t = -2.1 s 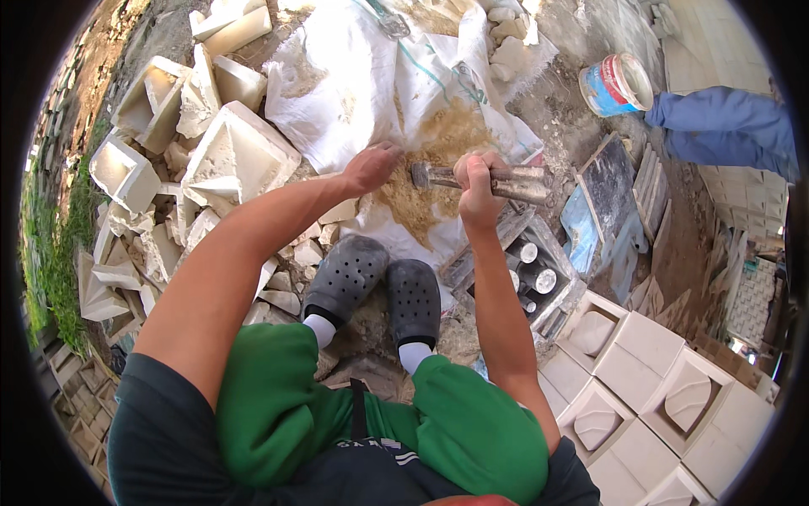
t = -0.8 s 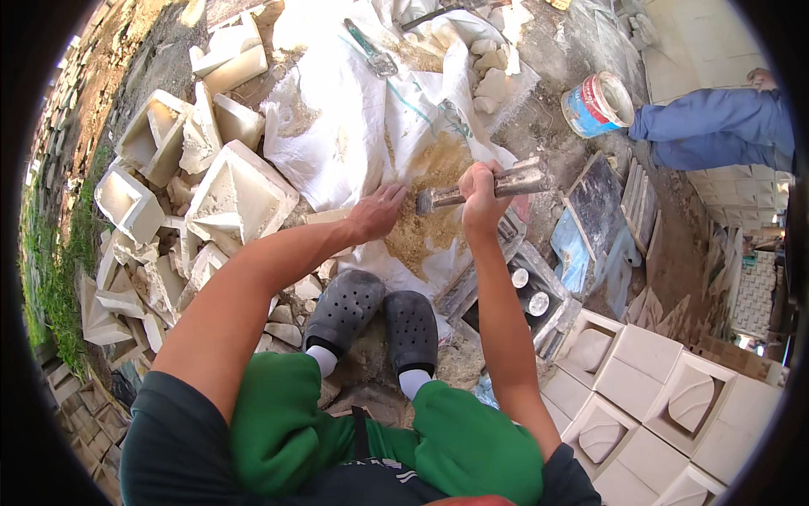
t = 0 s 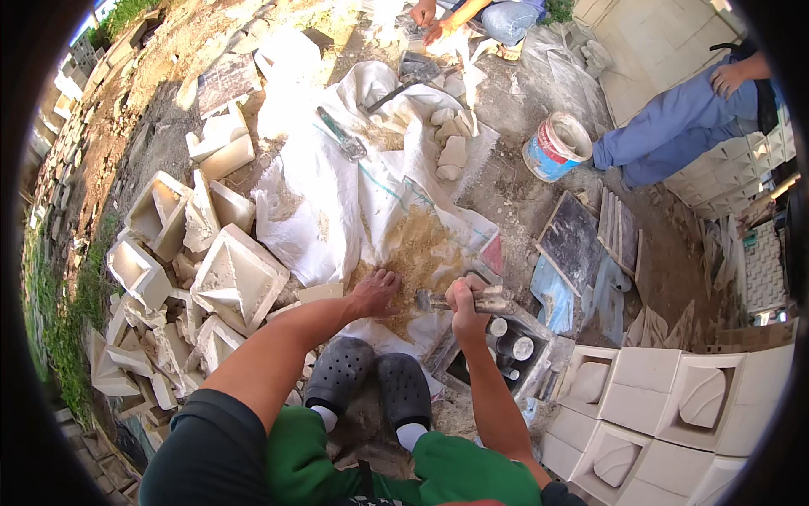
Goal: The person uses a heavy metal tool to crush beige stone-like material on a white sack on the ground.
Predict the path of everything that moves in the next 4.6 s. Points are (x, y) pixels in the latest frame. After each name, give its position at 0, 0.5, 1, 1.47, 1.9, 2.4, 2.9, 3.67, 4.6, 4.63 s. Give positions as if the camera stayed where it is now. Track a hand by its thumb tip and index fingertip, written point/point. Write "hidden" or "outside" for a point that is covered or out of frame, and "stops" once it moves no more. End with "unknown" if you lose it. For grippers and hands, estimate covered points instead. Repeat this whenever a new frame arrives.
heavy metal pounding tool: (464, 301) (466, 302) (467, 302) (462, 295) (466, 292) (478, 299) (486, 293) (461, 281) (466, 275) (471, 278)
left hand: (398, 310)/(398, 278) (392, 306)/(391, 295) (393, 290)/(399, 282) (398, 316)/(408, 288) (395, 327)/(408, 300) (391, 311)/(400, 303) (394, 304)/(399, 272) (379, 269)/(373, 258) (381, 279)/(383, 266) (381, 283)/(382, 269)
right hand: (458, 283)/(460, 302) (460, 283)/(464, 301) (461, 284)/(465, 301) (455, 279)/(458, 295) (459, 275)/(462, 292) (476, 280)/(478, 296) (469, 271)/(475, 295) (468, 264)/(469, 287) (467, 254)/(474, 278) (474, 255)/(481, 280)

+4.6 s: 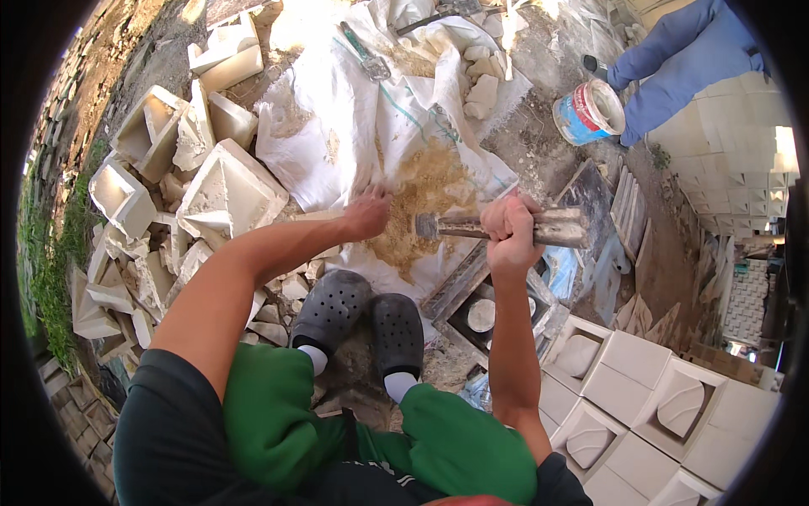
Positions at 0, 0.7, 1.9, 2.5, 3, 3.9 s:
heavy metal pounding tool: (503, 226) (468, 225) (471, 219) (470, 230) (504, 232) (519, 234)
left hand: (386, 214)/(390, 199) (389, 224)/(387, 197) (385, 192)/(387, 186) (385, 190)/(389, 186) (386, 192)/(389, 188) (402, 226)/(406, 224)
right hand: (511, 201)/(512, 230) (480, 202)/(477, 226) (467, 196)/(469, 215) (466, 208)/(470, 229) (499, 205)/(501, 233) (534, 210)/(534, 233)

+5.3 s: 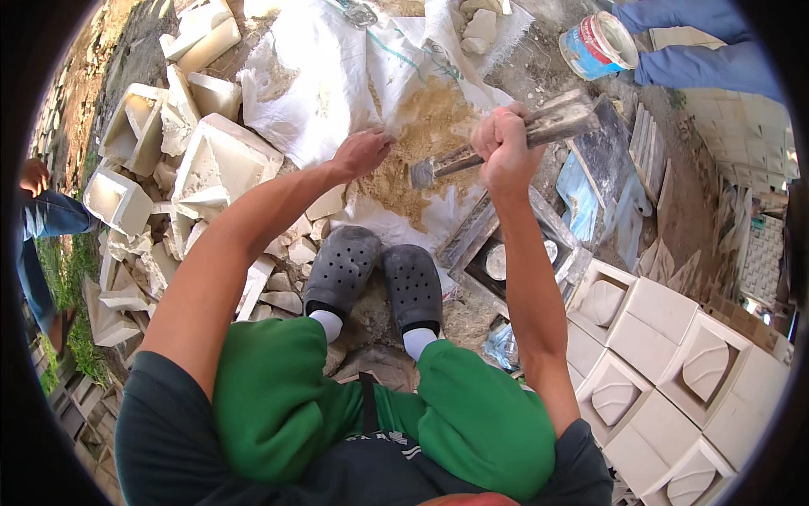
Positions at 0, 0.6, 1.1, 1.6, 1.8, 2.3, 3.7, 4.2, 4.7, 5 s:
heavy metal pounding tool: (506, 142) (491, 149) (480, 158) (530, 160) (483, 163) (504, 162) (567, 190) (493, 150) (473, 152) (534, 143)
left hand: (389, 146)/(392, 141) (387, 145)/(392, 140) (392, 143)/(395, 138) (386, 145)/(389, 139) (391, 151)/(394, 143) (389, 153)/(392, 147) (386, 172)/(393, 164) (383, 162)/(384, 158) (388, 157)/(391, 153) (390, 153)/(392, 151)
right hand: (504, 109)/(512, 134) (487, 118)/(495, 142) (474, 132)/(480, 153) (513, 126)/(520, 153) (477, 138)/(482, 157) (495, 132)/(500, 156) (607, 166)/(599, 194) (485, 124)/(492, 146) (458, 129)/(465, 145) (534, 105)/(544, 137)

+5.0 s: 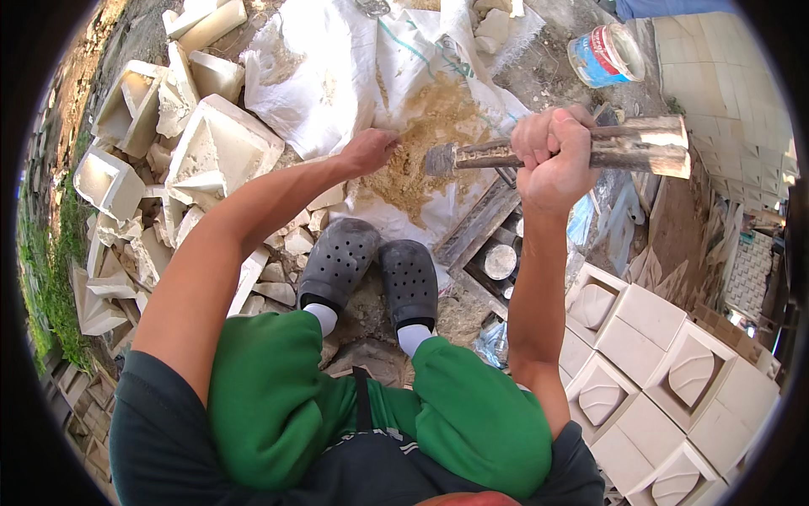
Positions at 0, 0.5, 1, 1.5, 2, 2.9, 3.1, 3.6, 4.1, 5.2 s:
heavy metal pounding tool: (554, 151) (479, 132) (472, 130) (483, 130) (565, 127) (580, 166) (535, 169) (584, 147) (550, 126) (498, 143)
left hand: (393, 146)/(396, 144) (387, 151)/(398, 146) (385, 148)/(397, 142) (385, 139)/(389, 134) (379, 159)/(387, 152) (393, 144)/(397, 135) (389, 135)/(392, 126) (393, 156)/(400, 147) (370, 175)/(371, 176) (381, 147)/(386, 143)
right hand: (558, 114)/(564, 146) (466, 105)/(475, 129) (456, 106)/(462, 126) (473, 100)/(484, 127) (553, 84)/(565, 114) (656, 131)/(641, 175) (558, 127)/(554, 162) (648, 93)/(636, 120) (583, 64)/(586, 105) (527, 95)/(531, 120)

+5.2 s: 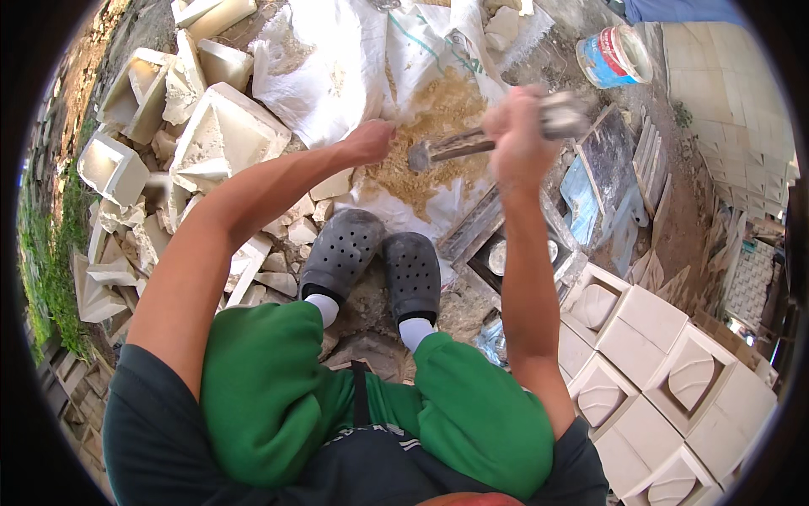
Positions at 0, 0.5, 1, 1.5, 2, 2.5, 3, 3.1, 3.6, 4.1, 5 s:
heavy metal pounding tool: (499, 134) (546, 129) (566, 133) (569, 142) (486, 159) (549, 204) (551, 203) (549, 202) (550, 202) (552, 202) (545, 196)
left hand: (383, 142)/(388, 138) (383, 140)/(386, 135) (380, 138)/(383, 135) (381, 132)/(390, 126) (398, 154)/(400, 130) (411, 186)/(413, 149) (404, 183)/(407, 161) (402, 183)/(406, 164) (408, 155)/(421, 146) (405, 156)/(401, 150) (407, 184)/(422, 179)
right hand: (529, 87)/(533, 112) (563, 75)/(562, 112) (603, 82)/(607, 119) (620, 96)/(622, 126) (503, 129)/(505, 152) (580, 192)/(577, 215) (574, 185)/(569, 205) (569, 183)/(564, 204) (570, 182)/(565, 206) (574, 183)/(569, 208) (571, 177)/(567, 201)

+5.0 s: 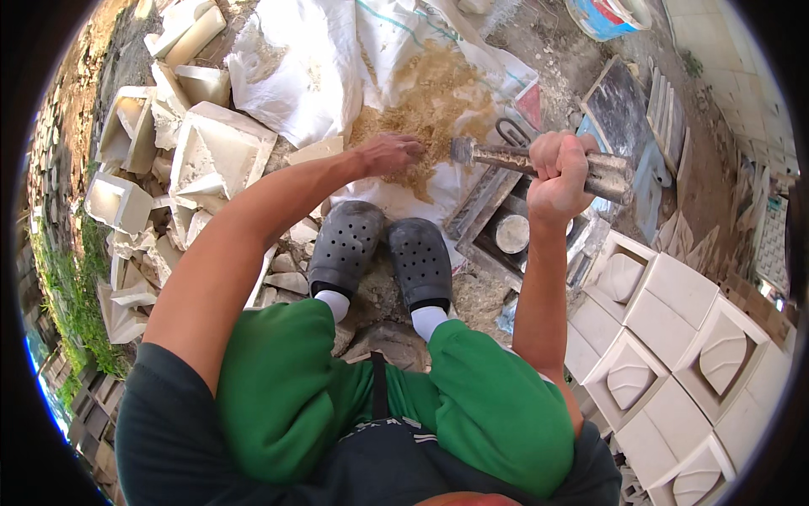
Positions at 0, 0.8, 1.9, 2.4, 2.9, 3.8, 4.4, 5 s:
heavy metal pounding tool: (541, 164) (541, 160) (546, 162) (485, 169) (487, 158) (515, 159) (511, 162) (515, 156)
left hand: (409, 167)/(424, 160) (398, 144)/(399, 144) (403, 175)/(411, 170) (394, 147)/(399, 140) (391, 135)/(388, 134) (390, 141)/(390, 140) (390, 137)/(385, 137) (403, 159)/(401, 157)
right hand: (569, 140)/(568, 169) (572, 138)/(569, 167) (565, 138)/(566, 164) (481, 143)/(490, 170) (491, 123)/(504, 155) (533, 122)/(539, 159) (534, 118)/(541, 161) (525, 120)/(531, 147)

